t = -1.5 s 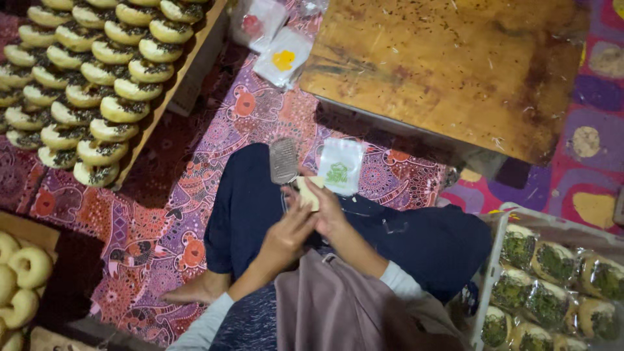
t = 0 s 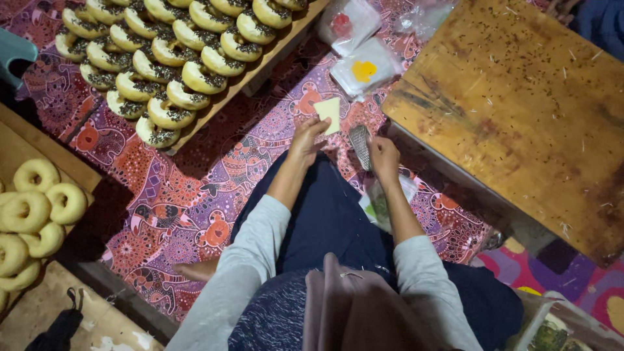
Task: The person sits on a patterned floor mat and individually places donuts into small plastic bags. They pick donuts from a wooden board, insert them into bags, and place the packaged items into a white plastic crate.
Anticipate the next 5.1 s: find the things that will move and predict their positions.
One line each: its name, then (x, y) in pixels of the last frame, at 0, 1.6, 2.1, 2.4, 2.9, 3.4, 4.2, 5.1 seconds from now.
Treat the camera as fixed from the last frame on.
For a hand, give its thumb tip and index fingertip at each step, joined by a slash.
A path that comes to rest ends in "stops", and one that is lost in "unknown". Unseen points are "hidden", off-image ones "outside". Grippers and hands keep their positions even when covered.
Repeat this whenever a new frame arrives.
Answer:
small metal grater: (361, 146) hidden hidden hidden outside outside outside outside
pale yellow cheese block: (328, 115) hidden hidden hidden hidden hidden outside outside
left hand: (328, 121)/(330, 120) outside outside outside outside outside outside (392, 85)/(397, 85)
right hand: (370, 141)/(371, 143) (398, 208)/(390, 213) (399, 208)/(392, 213) (400, 205)/(392, 213) (401, 201)/(395, 209) (401, 196)/(390, 203) (396, 197)/(389, 202) (417, 224)/(412, 220)

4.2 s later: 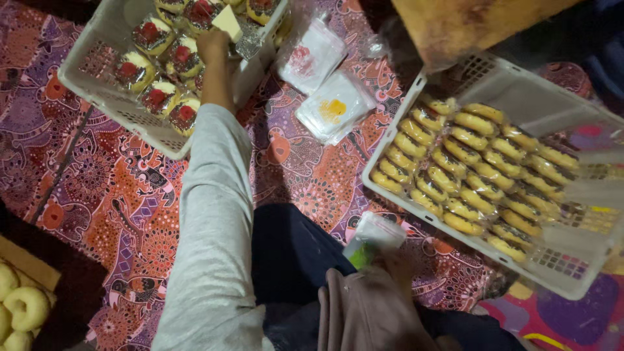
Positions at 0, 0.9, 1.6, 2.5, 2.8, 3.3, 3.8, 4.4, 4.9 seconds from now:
large stained wooden board: (473, 15) (473, 15) (479, 88) (199, 237) (82, 296) (105, 233) (104, 210) (106, 217) (116, 203)
small metal grater: (250, 41) (238, 59) (238, 59) (238, 59) (238, 59) (238, 59) (238, 59) (238, 59) hidden
pale yellow cheese block: (227, 22) (215, 51) (215, 51) (215, 51) (215, 51) (215, 51) (215, 51) hidden hidden
left hand: (227, 31)/(225, 32) (348, 143)/(357, 137) (448, 127)/(452, 122) (199, 333)/(205, 315) outside (76, 286)/(80, 283) (10, 253)/(34, 235) (54, 275)/(62, 273) (58, 270)/(70, 269)
right hand: (378, 247)/(372, 251) (403, 277)/(398, 271) (422, 286)/(417, 277) (359, 294)/(345, 281) (272, 285)/(261, 279) (234, 247)/(225, 244) (202, 255)/(195, 260) (208, 268)/(206, 274) (201, 255)/(201, 258)

